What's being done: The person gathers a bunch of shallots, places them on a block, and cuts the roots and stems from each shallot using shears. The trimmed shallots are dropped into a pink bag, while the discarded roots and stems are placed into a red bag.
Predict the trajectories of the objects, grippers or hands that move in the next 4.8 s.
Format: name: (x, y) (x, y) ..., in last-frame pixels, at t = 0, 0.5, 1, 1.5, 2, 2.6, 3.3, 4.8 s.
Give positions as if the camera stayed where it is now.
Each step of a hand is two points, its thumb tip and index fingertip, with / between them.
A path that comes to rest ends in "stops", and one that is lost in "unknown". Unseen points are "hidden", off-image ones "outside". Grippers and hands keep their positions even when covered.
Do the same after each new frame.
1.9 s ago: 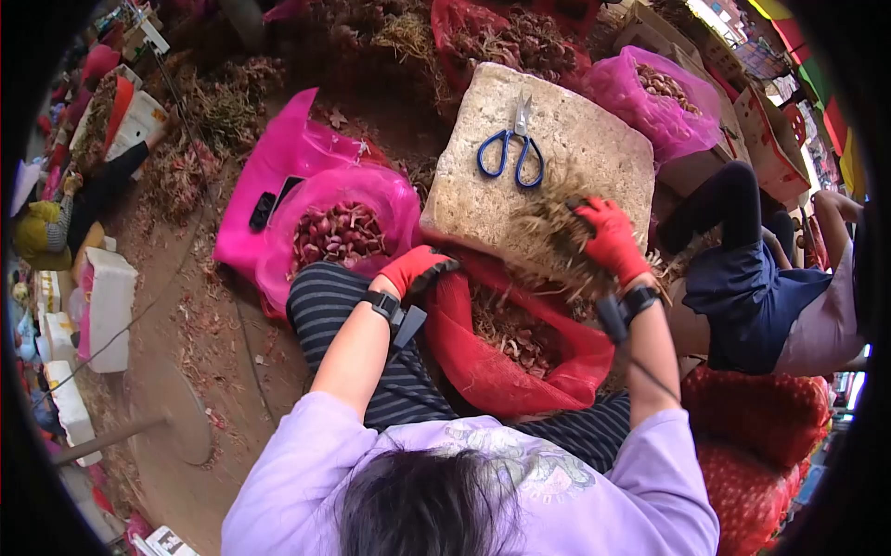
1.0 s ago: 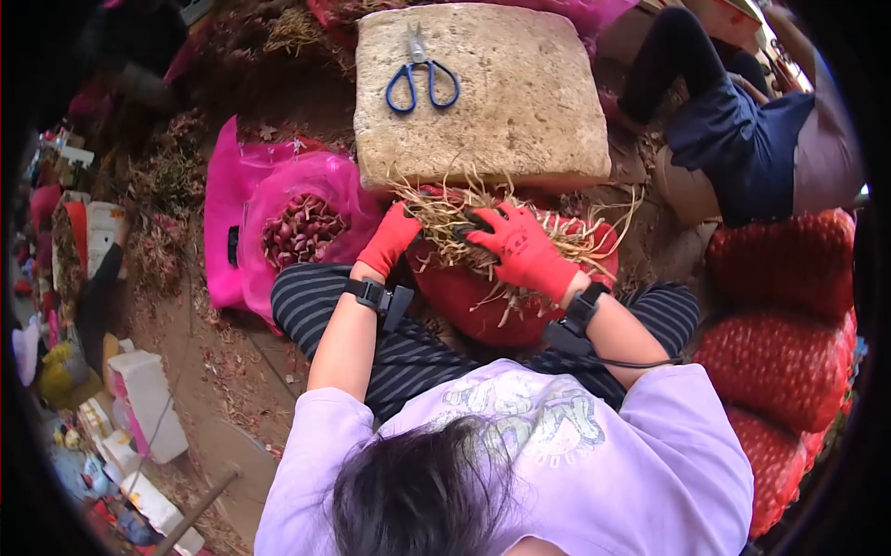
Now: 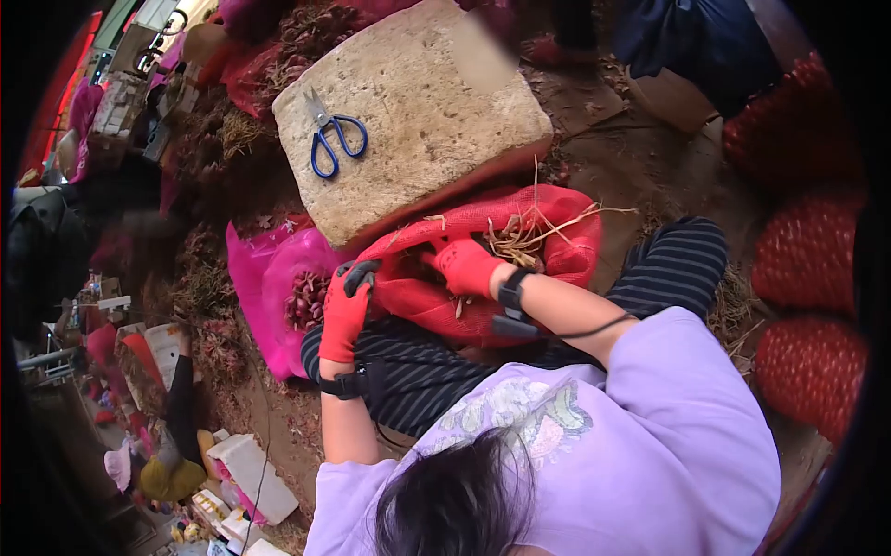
red mesh bag of trimmings: (480, 264) (482, 266) (496, 260) (500, 266) (501, 256) (500, 263) (491, 279) (494, 251)
clump of dry cut stems: (508, 245) (518, 256) (506, 257) (508, 270) (478, 264) (497, 260) (497, 260) hidden
left hand: (365, 281)/(370, 267) (512, 288)/(514, 251) (534, 255)/(526, 231) (496, 249)/(485, 228) (441, 222)/(437, 210) (459, 350)/(466, 334) (395, 289)/(384, 274) (519, 245)/(513, 237)
right hand: (448, 285)/(429, 259) (577, 209)/(585, 186) (615, 178)/(610, 169) (555, 210)/(553, 204) (495, 256)/(481, 229) (494, 300)/(474, 306) (567, 201)/(573, 171) (600, 139)/(591, 133)

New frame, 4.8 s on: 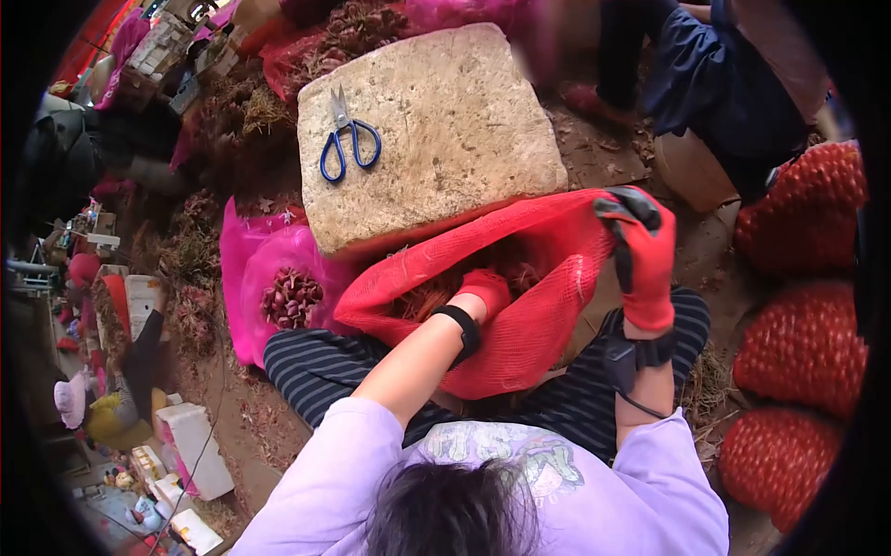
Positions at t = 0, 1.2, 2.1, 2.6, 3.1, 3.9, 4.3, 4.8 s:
bunch of shallots with dry stems: hidden hidden (698, 416) (698, 416) (698, 416) (688, 373) (709, 390) (763, 393)
left hand: (507, 293)/(504, 284) (457, 343)/(451, 301) (452, 317)/(464, 298) (478, 322)/(500, 308) (454, 322)/(471, 308) (427, 332)/(429, 318) (421, 306)/(429, 293) (399, 291)/(410, 274)
right hand: (614, 207)/(606, 200) (499, 291)/(497, 253) (677, 447)/(694, 443) (659, 430)/(678, 430) (662, 440)/(676, 434) (697, 382)/(717, 373) (733, 407)/(738, 408) (785, 423)/(786, 420)

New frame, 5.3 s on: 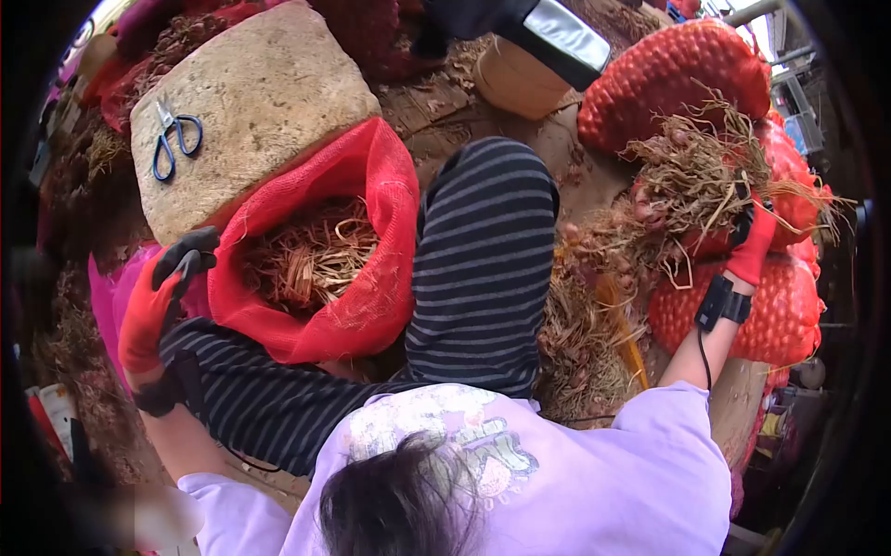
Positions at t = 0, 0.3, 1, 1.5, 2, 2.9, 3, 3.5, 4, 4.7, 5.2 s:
bunch of shallots with dry stems: (689, 174) (695, 126) outside outside (280, 85) (248, 78) (235, 94) (254, 103) (252, 110) (246, 104) (246, 104)
left hand: (192, 260)/(208, 238) (218, 235)/(240, 204) (450, 114)/(392, 49) (157, 114)/(164, 115) (146, 128)/(144, 124) (197, 111)/(186, 102) (175, 133)/(180, 123) (169, 127)/(178, 118) (167, 168)/(150, 158) (161, 127)/(124, 111) (181, 134)/(155, 128)
right hand: (766, 185)/(763, 178) (785, 134)/(781, 123) unknown

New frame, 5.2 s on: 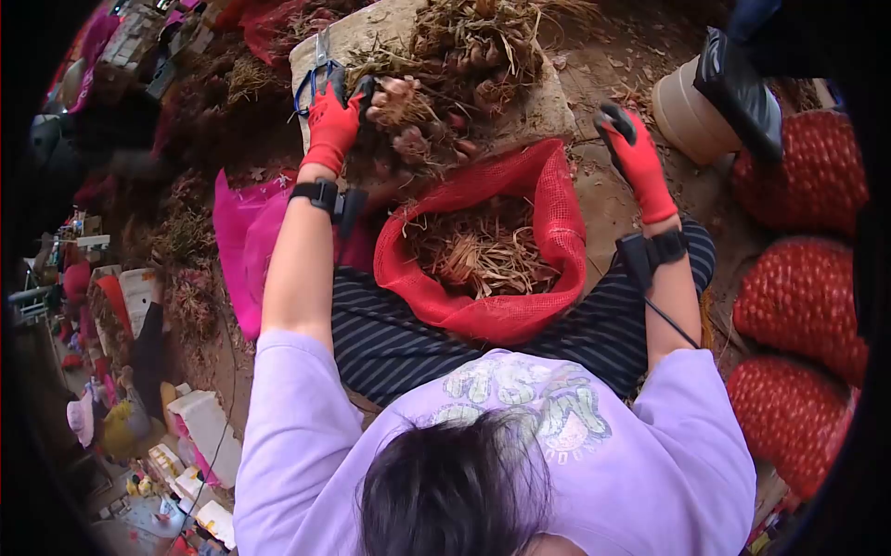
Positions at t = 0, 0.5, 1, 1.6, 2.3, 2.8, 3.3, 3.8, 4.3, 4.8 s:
red mesh bag of trimmings: (483, 247) (483, 247) (495, 261) (487, 242) (496, 247) stops
left hand: (360, 94)/(326, 80) (442, 166)/(436, 154) (464, 227)/(458, 224) (414, 231)/(419, 220) (453, 172)/(482, 167) (394, 233)/(423, 201) (356, 163)/(394, 147) (148, 240)/(189, 178) unknown
right hand: (602, 123)/(605, 109) (635, 132)/(620, 114) (580, 201)/(561, 197) (540, 168)/(538, 171) (565, 156)/(554, 149) (765, 288)/(774, 278) (779, 494)/(795, 476) unknown

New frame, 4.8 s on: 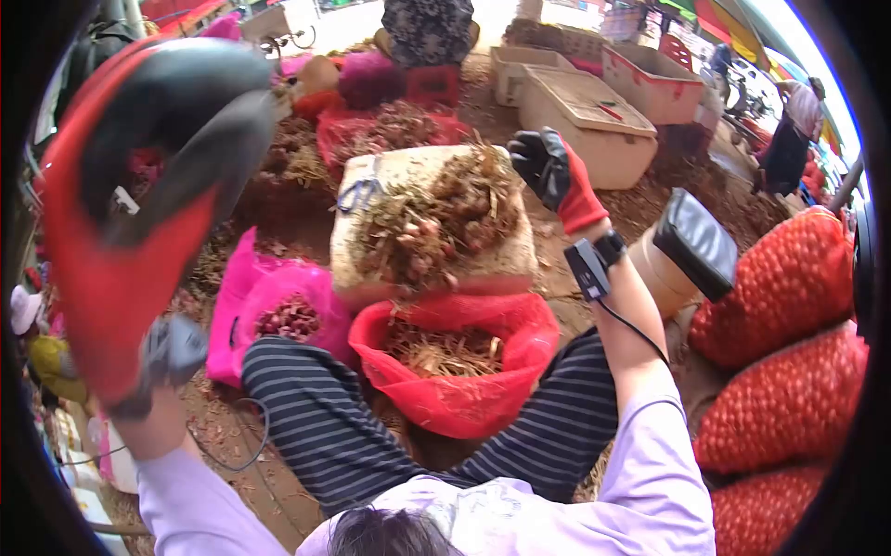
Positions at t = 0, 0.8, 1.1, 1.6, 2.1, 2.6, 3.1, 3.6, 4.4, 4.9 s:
blue-handled shears: (362, 189) (362, 189) (362, 189) (362, 189) (354, 200) (213, 154) (238, 223) (406, 265) (483, 329) (531, 298)
left hand: (281, 138)/(282, 88) (406, 283)/(405, 249) (310, 264)/(312, 221) (338, 189)/(331, 193) (332, 211)/(333, 218) (178, 144)/(190, 152) (180, 210)/(205, 205) (333, 263)/(355, 256) (461, 361)/(464, 345) (459, 279)/(450, 287)
right hand: (551, 128)/(524, 135) (571, 171)/(548, 177) (527, 216)/(517, 226) (491, 274)/(491, 283) (609, 210)/(609, 196) outside unknown

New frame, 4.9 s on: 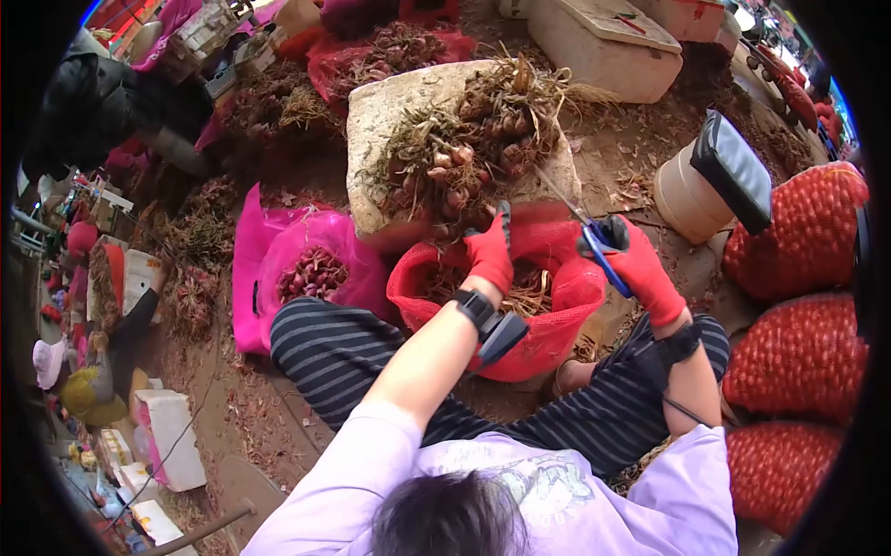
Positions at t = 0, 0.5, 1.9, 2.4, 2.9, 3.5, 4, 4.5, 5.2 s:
blue-handled shears: (589, 234) (554, 264) (550, 276) (536, 286) (536, 274) (526, 277) (537, 266) (544, 266) (519, 275)
single shallot: hidden (445, 228) (516, 300) (522, 302) (519, 304) (517, 306) (507, 291) (516, 278) (509, 285)
left hand: (498, 210)/(487, 218) (458, 232)/(449, 228) (516, 304)/(522, 286) (510, 307)/(514, 306) (489, 381)/(488, 372) (504, 302)/(509, 308) (498, 287)/(503, 287) (497, 272)/(518, 273) (511, 287)/(515, 270)
right hand: (582, 248)/(592, 236) (554, 265)/(553, 274) (531, 298)/(539, 275) (528, 303)/(533, 278) (536, 299)/(541, 282) (520, 305)/(526, 275) (518, 291)/(525, 273) (528, 286)/(537, 256) (522, 293)/(530, 263)

